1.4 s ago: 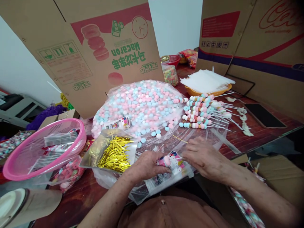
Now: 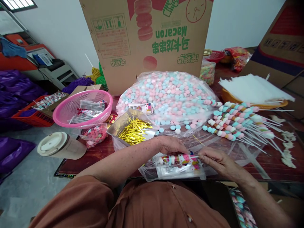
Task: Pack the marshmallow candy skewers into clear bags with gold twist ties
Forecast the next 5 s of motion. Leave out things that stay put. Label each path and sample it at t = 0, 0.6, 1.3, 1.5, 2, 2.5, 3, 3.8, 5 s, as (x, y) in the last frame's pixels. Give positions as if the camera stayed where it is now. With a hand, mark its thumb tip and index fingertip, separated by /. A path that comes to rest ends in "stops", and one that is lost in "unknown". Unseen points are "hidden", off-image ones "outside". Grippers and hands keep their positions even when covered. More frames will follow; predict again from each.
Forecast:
pastel marshmallow skewer: (177, 160) (182, 154) (214, 131) (219, 130) (207, 137) (201, 141) (191, 139) (176, 132) (198, 126)
clear printed candy bag: (178, 160) (184, 155) (177, 144) (189, 137) (185, 138) (186, 141) (182, 143) (166, 142) (177, 144)
left hand: (193, 157)/(188, 159) (174, 160)/(177, 153) (180, 133)/(178, 135) (190, 127)/(189, 127) (192, 126)/(192, 124) (187, 132)/(191, 128) (182, 131)/(186, 127) (163, 122)/(164, 122) (176, 142)/(172, 150)
right hand: (200, 157)/(201, 164) (200, 157)/(198, 161) (230, 139)/(227, 143) (234, 138)/(229, 142) (227, 148)/(218, 148) (217, 155)/(210, 156) (202, 153)/(194, 153) (183, 140)/(177, 144) (188, 139)/(187, 145)

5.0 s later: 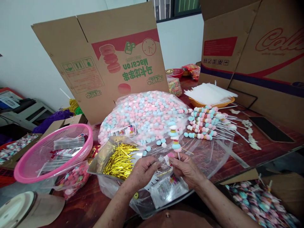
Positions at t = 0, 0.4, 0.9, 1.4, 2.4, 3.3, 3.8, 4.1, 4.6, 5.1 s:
pastel marshmallow skewer: (175, 140) (185, 147) (180, 158) (182, 155) (185, 153) (177, 172) (171, 172) (171, 174) (169, 174) (166, 174)
clear printed candy bag: (162, 164) (152, 156) (158, 160) (158, 157) (157, 156) (171, 170) (166, 173) (171, 173) (170, 174) (167, 174)
left hand: (160, 163)/(159, 172) (146, 160)/(151, 162) (152, 161)/(151, 165) (153, 159)/(149, 164) (150, 157)/(150, 162) (178, 187)/(176, 170) (163, 191)/(167, 167) (167, 183)/(172, 162) (169, 183)/(174, 167) (162, 186)/(164, 174)
right hand: (170, 156)/(172, 162) (196, 158)/(190, 159) (200, 161)/(192, 159) (205, 159)/(191, 154) (208, 162)/(196, 154) (196, 174)/(187, 175) (189, 171)/(182, 174) (188, 176)/(181, 177) (180, 177)/(177, 181) (180, 174)/(180, 180)

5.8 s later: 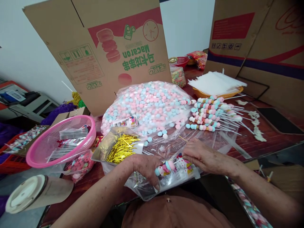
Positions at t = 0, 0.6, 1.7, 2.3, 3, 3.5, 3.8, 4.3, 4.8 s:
pastel marshmallow skewer: (166, 168) (165, 164) (162, 158) (163, 160) (163, 158) (155, 144) (148, 151) (149, 153) (151, 153)
clear printed candy bag: (166, 167) (165, 164) (162, 158) (163, 160) (163, 158) (155, 144) (148, 151) (149, 153) (150, 153)
left hand: (158, 189)/(163, 179) (164, 179)/(167, 170) (165, 165)/(156, 157) (170, 177)/(164, 164) (171, 172)/(164, 161) (147, 144)/(143, 142) (141, 131)/(143, 134) (139, 133)/(144, 141) (142, 136)/(148, 140)
right hand: (184, 157)/(190, 164) (189, 162)/(192, 168) (184, 162)/(188, 169) (185, 163)/(185, 169) (186, 161)/(187, 167) (174, 153)/(178, 162) (164, 164)/(170, 173) (169, 161)/(171, 168) (166, 162)/(169, 171)

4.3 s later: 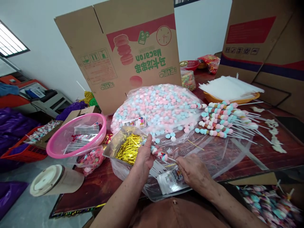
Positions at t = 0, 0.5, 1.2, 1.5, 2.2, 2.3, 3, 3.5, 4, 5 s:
pastel marshmallow skewer: (158, 153) (160, 153) (161, 149) (162, 146) (174, 162) (167, 154) (167, 178) (159, 179) (146, 178) (121, 176)
clear printed candy bag: (158, 153) (160, 153) (161, 149) (162, 146) (174, 162) (167, 154) (167, 178) (159, 179) (145, 177) (121, 174)
left hand: (149, 133)/(153, 141) (152, 135)/(158, 140) (163, 143)/(170, 149) (174, 161)/(176, 166) (173, 156)/(175, 159) (170, 152)/(171, 155) (173, 161)/(172, 166) (171, 164)/(170, 170) (164, 180)/(165, 177) (122, 158)/(124, 158)
right hand: (178, 163)/(180, 170) (175, 164)/(177, 172) (170, 159)/(169, 166) (175, 157)/(175, 164) (180, 157)/(178, 159) (179, 154)/(177, 149) (172, 156)/(172, 163) (175, 158)/(164, 153) (169, 180)/(173, 187) (135, 151)/(135, 152)

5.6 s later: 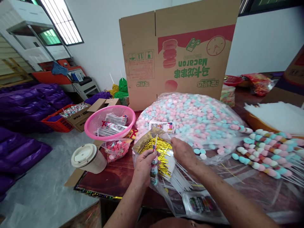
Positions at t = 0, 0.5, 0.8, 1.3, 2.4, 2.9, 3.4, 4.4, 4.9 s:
pastel marshmallow skewer: (154, 169) (149, 175) (146, 174) (144, 177) (162, 181) (167, 186) (173, 191) (181, 196) (183, 166)
clear printed candy bag: (154, 168) (149, 173) (146, 173) (144, 175) (162, 180) (167, 185) (173, 190) (181, 195) (183, 166)
gold twist tie: hidden hidden hidden (159, 144) (165, 163) (171, 167) (179, 168) (184, 173) (183, 182)
left hand: (158, 153)/(157, 154) (151, 156)/(149, 156) (149, 157)/(147, 157) (148, 159)/(146, 159) (167, 165)/(170, 167) (174, 168)/(175, 172) (182, 170)/(180, 175) (188, 170)/(184, 175) (169, 146)/(178, 147)
right hand: (172, 146)/(170, 148) (165, 150)/(163, 152) (163, 145)/(161, 147) (160, 145)/(159, 149) (165, 165)/(170, 174) (170, 168)/(171, 174) (177, 170)/(178, 177) (185, 173)/(186, 180) (194, 173)/(190, 176)

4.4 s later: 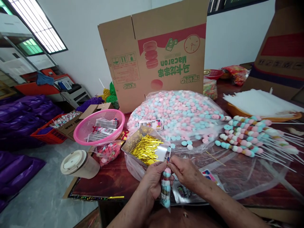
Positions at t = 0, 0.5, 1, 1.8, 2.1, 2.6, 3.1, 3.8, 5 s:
pastel marshmallow skewer: (166, 185) (164, 157) (171, 150) hidden hidden hidden hidden hidden hidden
clear printed candy bag: (166, 184) (164, 157) (171, 150) hidden hidden hidden hidden hidden hidden
gold twist tie: (168, 164) (164, 171) hidden hidden hidden hidden hidden hidden hidden
clear printed candy bag: (199, 187) (199, 187) (199, 187) (194, 176) (190, 165) (194, 168) (191, 163) (194, 160) (185, 156)
pastel marshmallow skewer: (234, 148) (234, 148) (234, 148) (234, 148) (234, 148) (234, 148) (234, 148) (228, 143) (222, 160)
left hand: (170, 161)/(168, 166) (149, 141)/(161, 141) (168, 158)/(171, 162) (196, 170)/(193, 172) (195, 165)/(192, 171) (201, 168)/(198, 170) (196, 160)/(194, 165) (194, 160)/(195, 164) (180, 158)/(186, 157)

